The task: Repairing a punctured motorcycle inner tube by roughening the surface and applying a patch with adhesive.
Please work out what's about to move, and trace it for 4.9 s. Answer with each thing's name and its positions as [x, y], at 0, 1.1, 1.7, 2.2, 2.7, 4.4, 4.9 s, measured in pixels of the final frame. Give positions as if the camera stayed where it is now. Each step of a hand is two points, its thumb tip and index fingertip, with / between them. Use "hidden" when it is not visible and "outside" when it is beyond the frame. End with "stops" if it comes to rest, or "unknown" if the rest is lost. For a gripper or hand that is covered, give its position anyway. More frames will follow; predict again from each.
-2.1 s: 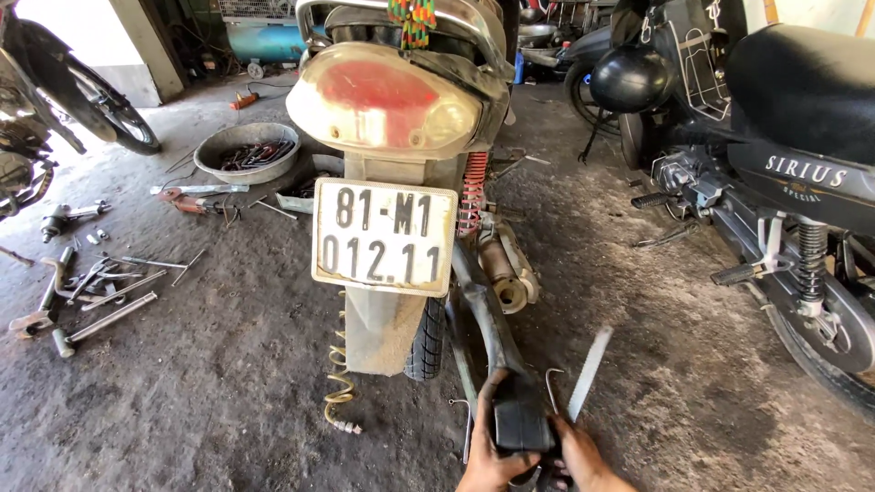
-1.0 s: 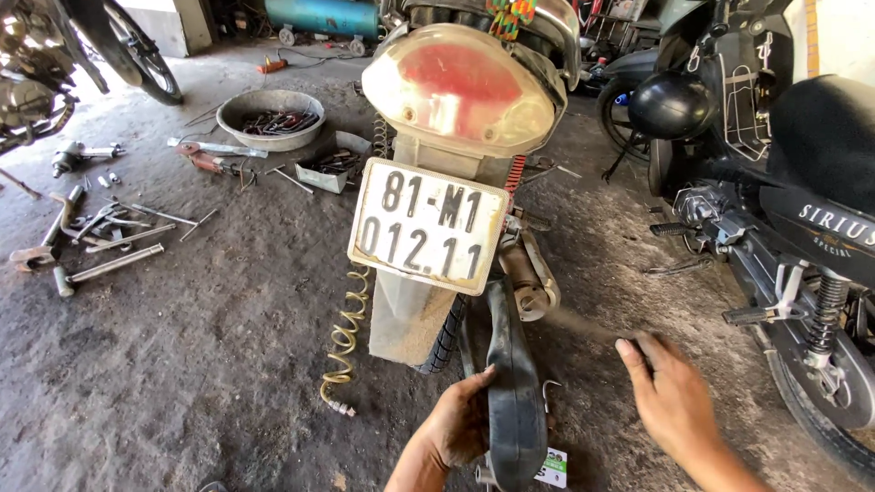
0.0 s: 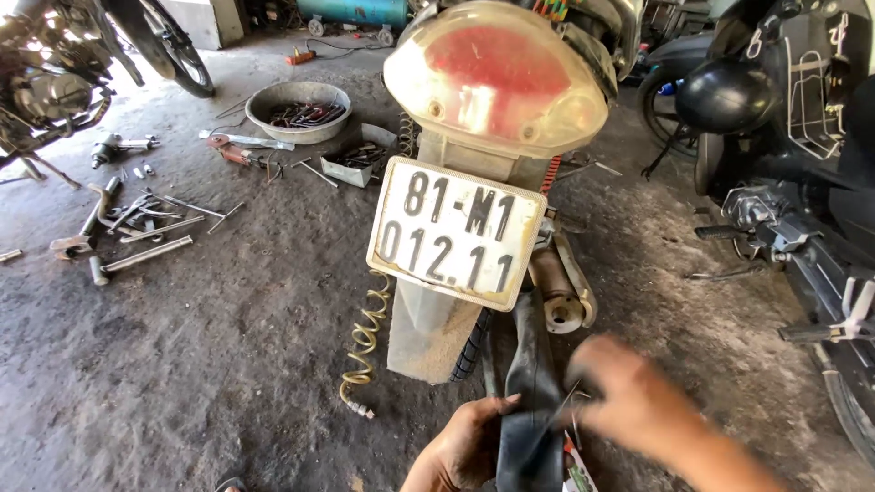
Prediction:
black rubber inner tube: [530, 390] [520, 389] [526, 387] [521, 384] [524, 391] [521, 375] [525, 369]
flat metal scraping blade: [552, 418] [540, 404] [537, 399] [554, 361] [533, 407] hidden hidden
left hand: [511, 404]/[536, 420] [502, 398]/[532, 413] [503, 401]/[519, 419] [500, 409]/[511, 424] [503, 405]/[526, 425] [488, 413]/[501, 421] [505, 396]/[535, 399]
right hand: [557, 415]/[575, 382] [558, 392]/[576, 357] [569, 373]/[581, 321] [510, 475]/[542, 433] [564, 383]/[582, 332] unknown

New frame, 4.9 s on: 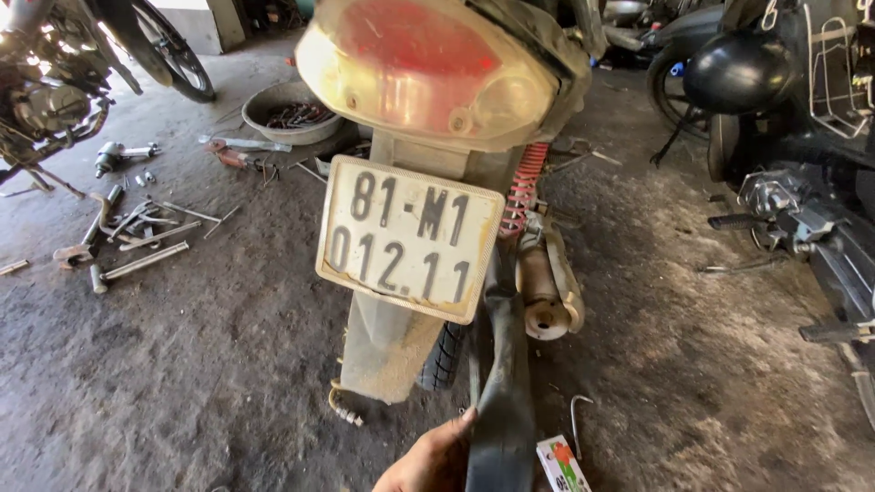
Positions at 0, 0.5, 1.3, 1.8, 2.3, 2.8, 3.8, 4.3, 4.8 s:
black rubber inner tube: [506, 383] [484, 386] [498, 386] [500, 375] [499, 389] stops
green and orange glue package card: [562, 466] [562, 466] [562, 466] [599, 479] outside outside outside outside outside
left hand: [473, 416]/[510, 418] [453, 412]/[499, 453] [454, 436]/[461, 461] [493, 440]/[495, 399] [570, 465]/[562, 478] [593, 482]/[579, 484] [582, 489]/outside outside outside

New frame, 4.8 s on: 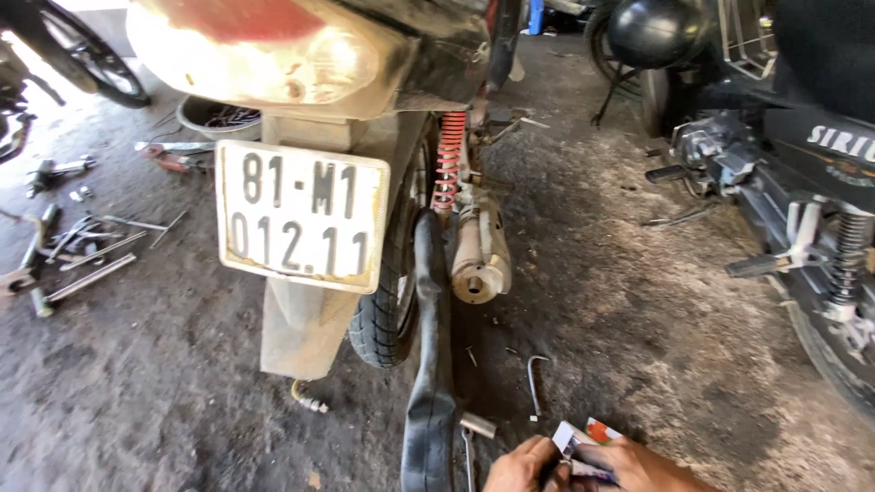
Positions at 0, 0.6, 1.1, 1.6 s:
black rubber inner tube: [432, 358] [444, 351] [452, 356] [451, 359]
green and orange glue package card: [588, 440] [612, 448] [593, 451] [593, 451]
left hand: [559, 472]/[562, 446] [452, 382]/[452, 386] [416, 387]/[464, 410] [417, 397]/[460, 401]
right hand: [589, 482]/[573, 474] [589, 468]/[590, 451] unknown

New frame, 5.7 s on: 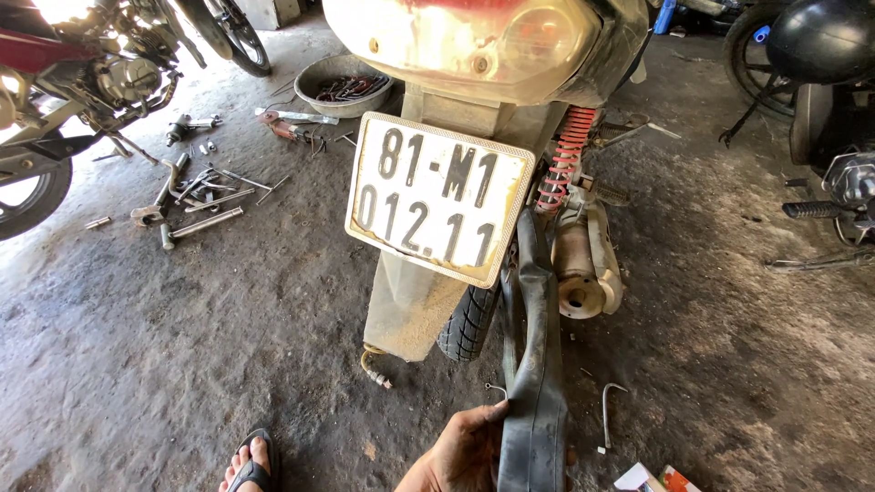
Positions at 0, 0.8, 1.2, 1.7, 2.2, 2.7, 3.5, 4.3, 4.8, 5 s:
black rubber inner tube: [539, 361] [537, 358] [535, 362] [546, 370] [544, 379] [540, 381] stops
small glue tube: hidden hidden hidden [660, 468] [590, 463] [577, 456] [552, 467] [570, 459] [552, 476] [552, 454]
left hand: [508, 404]/[539, 418] [508, 405]/[537, 420] [509, 407]/[537, 424] [518, 413]/[551, 431] [508, 405]/[543, 425] stops

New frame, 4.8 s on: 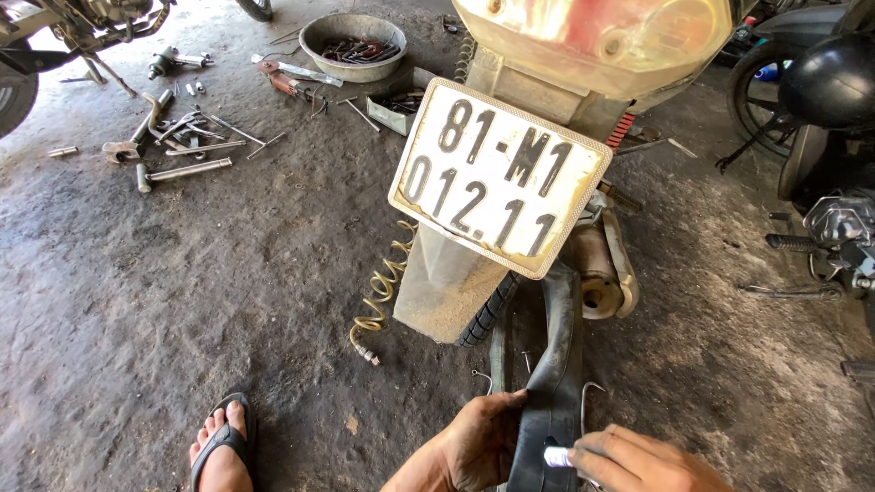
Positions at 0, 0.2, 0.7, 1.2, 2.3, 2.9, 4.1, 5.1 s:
black rubber inner tube: [558, 372] [554, 372] [556, 373] [555, 373] [556, 375] [553, 376] [540, 372] [535, 362]
small glue tube: [563, 456] [565, 436] [577, 451] [581, 453] [580, 440] [600, 453] [573, 451] [574, 447]
left hand: [523, 394]/[549, 411] [522, 391]/[553, 409] [522, 394]/[551, 406] [522, 393]/[548, 409] [520, 392]/[554, 413] [521, 394]/[548, 412] [558, 454]/[565, 443] [537, 449]/[546, 433]
right hand: [596, 477]/[573, 460] [601, 465]/[580, 446] [609, 471]/[592, 458] [612, 468]/[599, 458] [613, 460]/[599, 444] [618, 475]/[603, 452] [568, 474]/[567, 453] [571, 475]/[572, 469]

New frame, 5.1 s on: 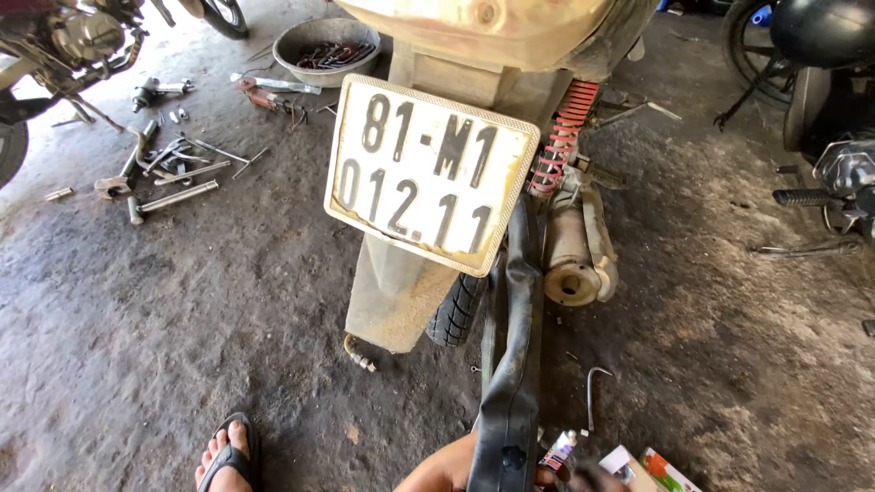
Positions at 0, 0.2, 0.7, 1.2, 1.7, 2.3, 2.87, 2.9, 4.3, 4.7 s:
small glue tube: [558, 451] [561, 453] [569, 456] [575, 462] [573, 468] [589, 470] outside stops
small white glue cap: [584, 433] [602, 428] [580, 439] [588, 452] hidden hidden hidden hidden hidden hidden
left hand: [522, 456]/[534, 436] [525, 464]/[544, 441] [519, 471]/[531, 448] [519, 474]/[532, 453] [524, 482]/[536, 461] [538, 462]/[550, 441] [523, 456]/[543, 452] [524, 458]/[543, 454] outside outside
right hand: [578, 470]/[579, 464] [607, 448]/[602, 429] [591, 446]/[584, 436] [584, 445]/[591, 438] [587, 447]/[592, 453] [608, 462]/[615, 456] [595, 432]/[596, 430] [588, 425]/[593, 420] [505, 395]/[526, 420] [509, 391]/[520, 412]

